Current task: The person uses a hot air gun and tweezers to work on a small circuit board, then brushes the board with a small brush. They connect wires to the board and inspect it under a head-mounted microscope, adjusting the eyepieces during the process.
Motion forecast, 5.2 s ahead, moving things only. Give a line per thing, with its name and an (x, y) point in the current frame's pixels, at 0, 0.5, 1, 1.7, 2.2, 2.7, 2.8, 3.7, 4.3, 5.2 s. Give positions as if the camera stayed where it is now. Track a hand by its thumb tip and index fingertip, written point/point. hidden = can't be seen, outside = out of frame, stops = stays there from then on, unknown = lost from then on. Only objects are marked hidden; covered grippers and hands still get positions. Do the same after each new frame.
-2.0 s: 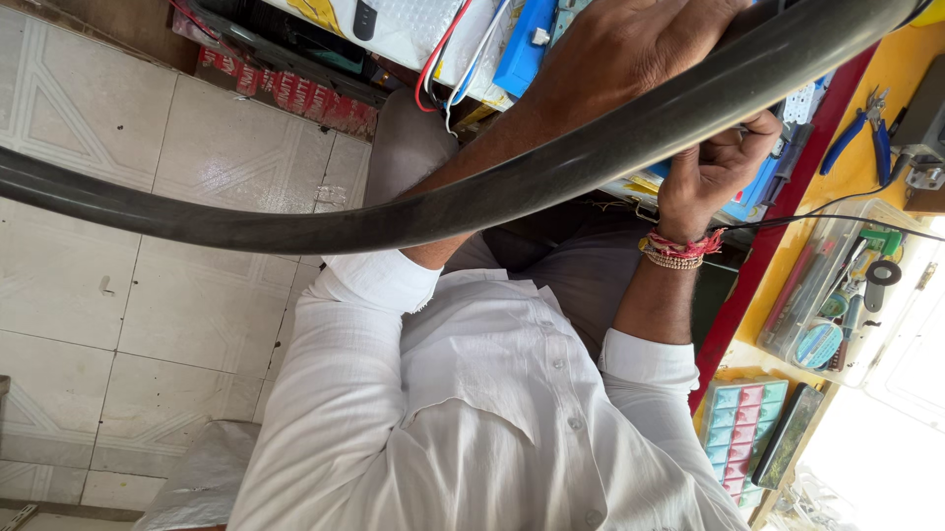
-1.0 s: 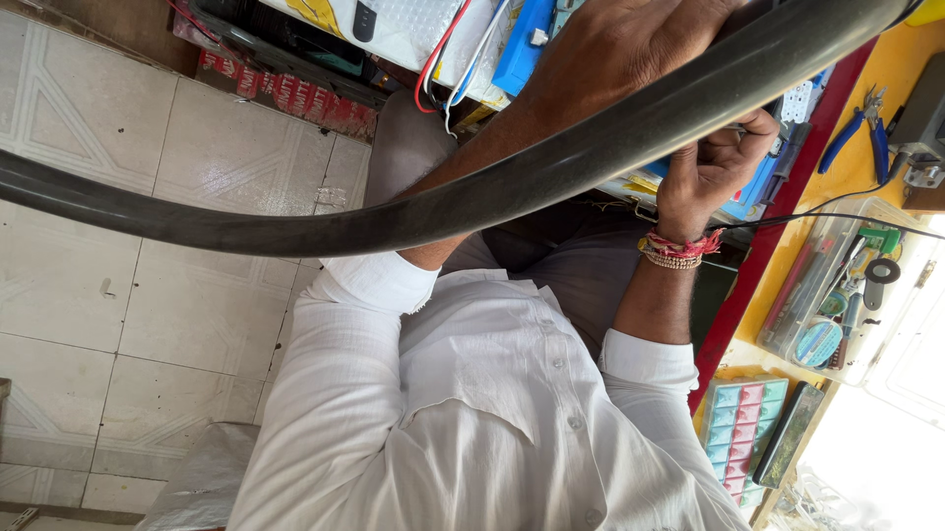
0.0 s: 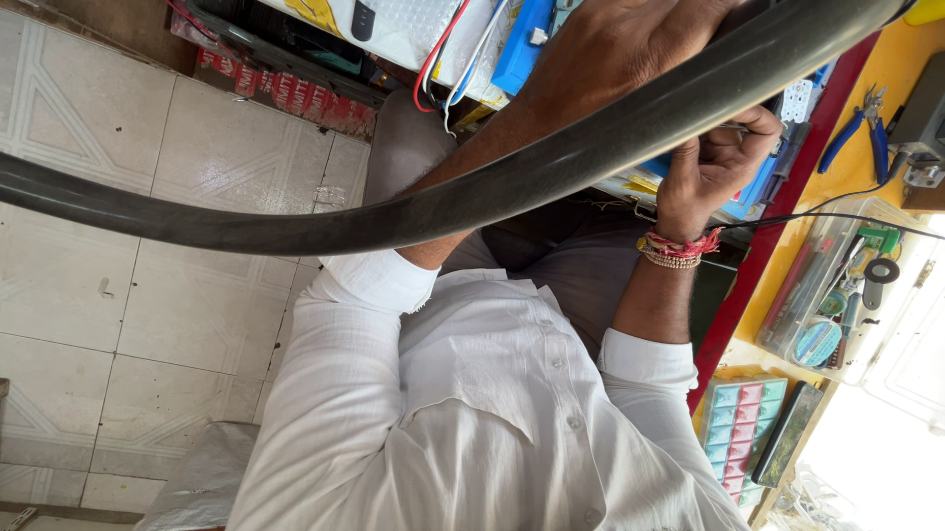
grey hot air gun with hose: (756, 27) (752, 27) (752, 31) (738, 34) (718, 35) (737, 39) (734, 38) (730, 39) stops
left hand: (724, 109)/outside (720, 104)/outside (718, 111)/(737, 3) (723, 109)/outside (718, 91)/(732, 28) (713, 110)/(729, 30) (714, 105)/(729, 34) (709, 105)/(729, 28) (714, 105)/(724, 35) (706, 99)/(722, 28)

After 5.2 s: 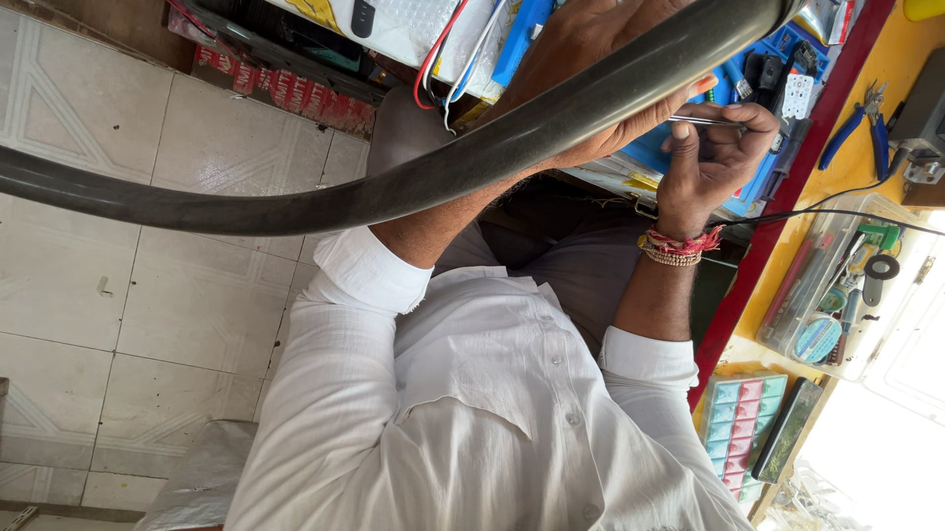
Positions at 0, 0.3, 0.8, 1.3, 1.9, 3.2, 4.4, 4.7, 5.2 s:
grey hot air gun with hose: (712, 32) (712, 32) (686, 53) (669, 56) (672, 57) (683, 71) (664, 60) stops
metal tweezers: (706, 121) (706, 121) (700, 123) (690, 124) (691, 124) (698, 134) (690, 134) stops
left hand: (697, 91)/(710, 21) (704, 98)/(708, 38) (683, 99)/(696, 22) (681, 101)/(679, 51) (686, 100)/(677, 53) (701, 85)/(686, 47) (682, 88)/(675, 50) stops
right hand: (680, 117)/(731, 112) (680, 117)/(730, 112) (678, 118)/(729, 113) (672, 119)/(721, 115) (675, 121)/(724, 117) (693, 133)/(738, 133) (686, 133)/(732, 129) (681, 134)/(727, 130) (674, 131)/(720, 130)

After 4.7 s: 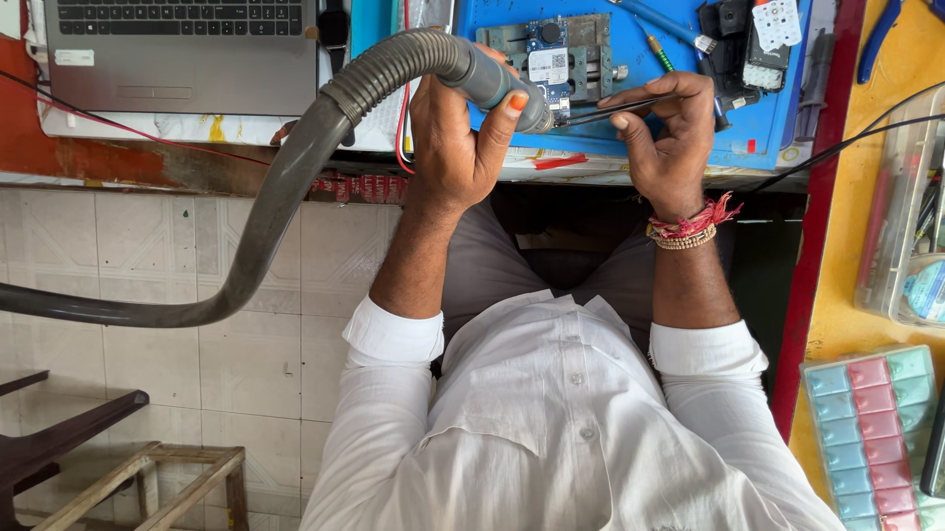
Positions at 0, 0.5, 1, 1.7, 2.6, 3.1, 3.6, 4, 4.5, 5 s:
grey hot air gun with hose: (492, 83) (492, 83) (494, 83) (490, 81) (490, 85) (492, 86) (497, 85) (495, 90) (448, 135) (185, 266)
left hand: (521, 98)/(501, 68) (521, 99)/(501, 69) (519, 100)/(498, 62) (525, 103)/(498, 77) (521, 107)/(497, 67) (524, 108)/(503, 74) (528, 110)/(507, 77) (523, 114)/(501, 71) (489, 155)/(460, 108) (185, 324)/(128, 266)

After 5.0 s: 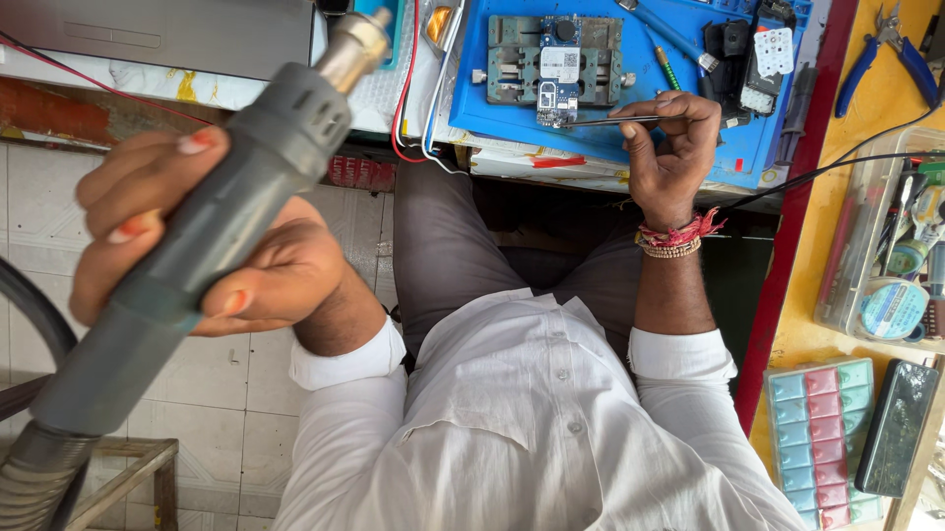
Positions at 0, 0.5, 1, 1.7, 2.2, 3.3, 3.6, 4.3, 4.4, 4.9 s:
grey hot air gun with hose: (214, 224) (158, 227) (118, 217) (119, 156) outside outside hidden hidden hidden hidden
metal tweezers: (623, 119) (622, 118) (620, 118) (639, 112) (678, 99) (686, 128) (666, 95) (667, 117) (663, 120) (635, 127)
left hand: (213, 291)/(144, 218) (150, 300)/(79, 233) (142, 265)/(63, 210) (157, 180)/(75, 125) outside outside unknown
right hand: (623, 118)/(665, 108) (622, 119)/(666, 108) (624, 118)/(668, 105) (654, 108)/(701, 95) (687, 99)/(735, 85) (699, 128)/(752, 107) (676, 95)/(729, 77) (668, 122)/(740, 78) (660, 123)/(724, 78) (636, 127)/(692, 83)

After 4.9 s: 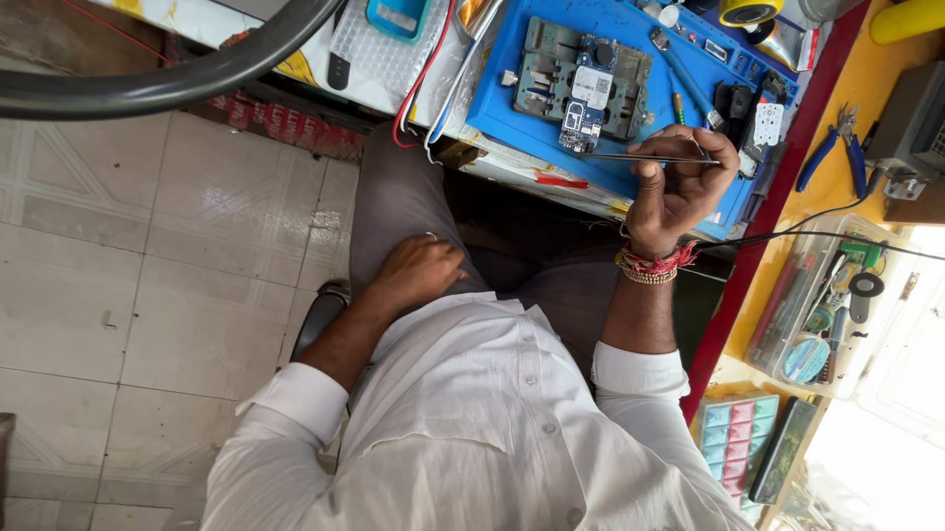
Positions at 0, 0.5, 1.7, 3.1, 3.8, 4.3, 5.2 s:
metal tweezers: (650, 158) (649, 157) (681, 145) (675, 99) stops
metal holder with small circuit board: (585, 80) (585, 80) (585, 80) (603, 78) (607, 74) (603, 77) (574, 97)
left hand: (463, 280)/(449, 267) (466, 275)/(450, 264) (458, 275)/(446, 259) (509, 52)/(522, 34) (517, 33)/(525, 21) (512, 44)/(521, 15) (507, 32)/(522, 5)
right hand: (646, 158)/(704, 132) (644, 159)/(701, 135) (671, 148)/(676, 159) (677, 112)/(669, 113) (683, 109)/(679, 111) (678, 113)/(673, 112) (614, 169)/(616, 171)

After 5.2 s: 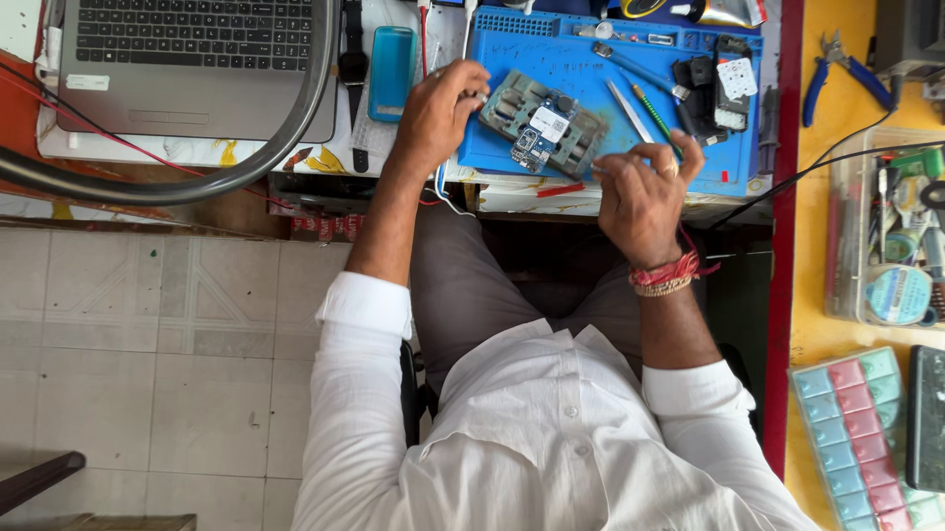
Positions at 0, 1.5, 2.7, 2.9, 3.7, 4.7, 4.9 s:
metal holder with small circuit board: (545, 124) (563, 146) (553, 157) (553, 156) (556, 157) (554, 163) (553, 164)
left hand: (481, 98)/(484, 75) (571, 215)/(513, 166) (512, 194)/(494, 112) (513, 192)/(492, 112) (515, 191)/(491, 120) (513, 211)/(497, 124) (512, 221)/(507, 122)
right hand: (603, 166)/(602, 166) (632, 153)/(645, 171) (617, 143)/(618, 140) (617, 143)/(619, 141) (619, 144)/(621, 141) (617, 145)/(620, 150) (616, 144)/(619, 150)

